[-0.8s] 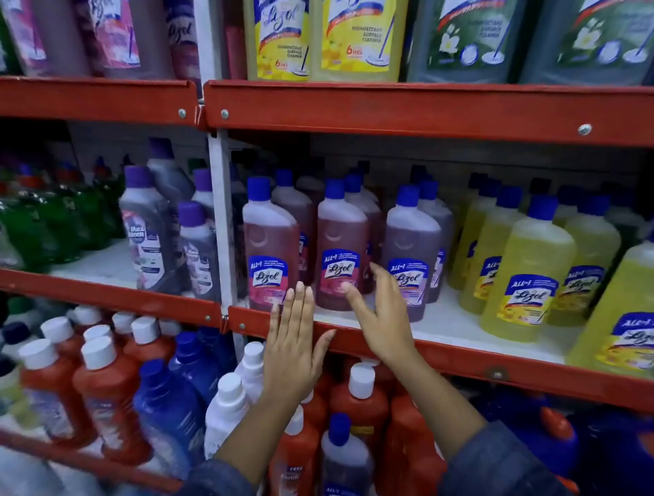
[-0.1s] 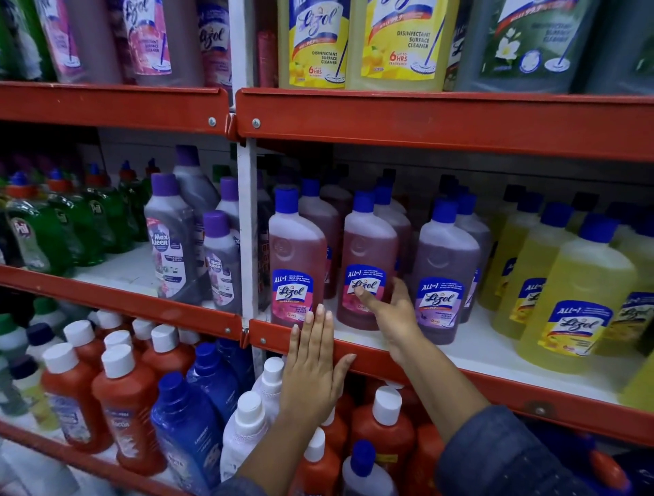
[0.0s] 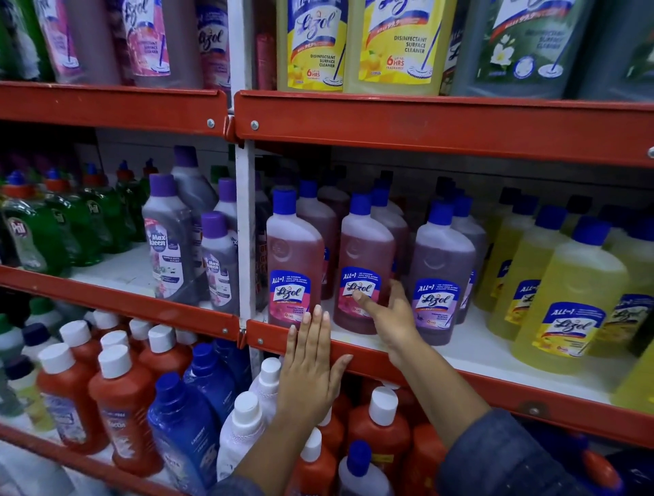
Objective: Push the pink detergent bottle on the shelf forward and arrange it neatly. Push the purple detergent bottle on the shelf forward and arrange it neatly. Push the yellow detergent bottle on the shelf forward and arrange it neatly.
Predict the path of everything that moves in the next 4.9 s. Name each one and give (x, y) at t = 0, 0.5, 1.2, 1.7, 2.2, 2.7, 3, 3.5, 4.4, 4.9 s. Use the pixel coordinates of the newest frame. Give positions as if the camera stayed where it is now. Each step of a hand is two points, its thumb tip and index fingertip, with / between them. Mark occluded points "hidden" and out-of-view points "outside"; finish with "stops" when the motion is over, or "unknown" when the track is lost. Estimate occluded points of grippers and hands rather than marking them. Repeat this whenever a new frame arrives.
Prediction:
purple Lizol bottle with blue cap: (439, 277) (439, 277) (439, 277) (437, 278) (459, 293) (445, 292) stops
yellow Lizol bottle with blue cap: (570, 300) (570, 300) (570, 300) (570, 300) (570, 300) (570, 300) (570, 297) (572, 298) (589, 317) (598, 322)
left hand: (345, 351)/(323, 310) (345, 350)/(322, 312) (345, 349)/(322, 313) (344, 346)/(321, 315) (356, 348)/(331, 317) (346, 350)/(321, 319) (346, 350)/(321, 319) (346, 350)/(321, 320) (348, 353)/(320, 318) (515, 385)/(479, 337)
right hand: (355, 293)/(376, 279) (358, 313)/(373, 294) (446, 318)/(461, 298) (440, 308)/(440, 291) (467, 337)/(461, 311) (534, 323)/(565, 318) (531, 304)/(621, 305) (527, 307)/(620, 306) (536, 340)/(634, 333) (631, 362)/(653, 345)

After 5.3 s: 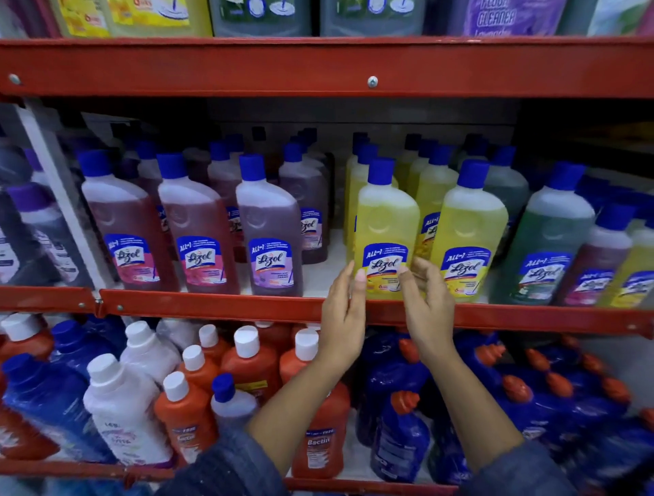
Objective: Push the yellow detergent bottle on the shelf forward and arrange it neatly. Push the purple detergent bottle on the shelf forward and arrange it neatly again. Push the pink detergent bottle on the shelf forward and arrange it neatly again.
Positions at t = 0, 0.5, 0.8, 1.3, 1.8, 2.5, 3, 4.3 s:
purple Lizol bottle with blue cap: (270, 231) (270, 231) (270, 231) (270, 231) (269, 229) (288, 230) stops
left hand: (365, 272)/(361, 260) (361, 274)/(366, 263) (364, 269)/(368, 262) (317, 262)/(320, 256) (246, 250)/(243, 236) (271, 257)/(263, 238) (265, 256)/(267, 239) (164, 249)/(187, 238)
right hand: (402, 268)/(406, 258) (398, 274)/(401, 262) (401, 275)/(400, 265) (377, 271)/(390, 256) (278, 270)/(292, 242) (296, 274)/(313, 243) (288, 274)/(319, 241) (221, 254)/(245, 242)

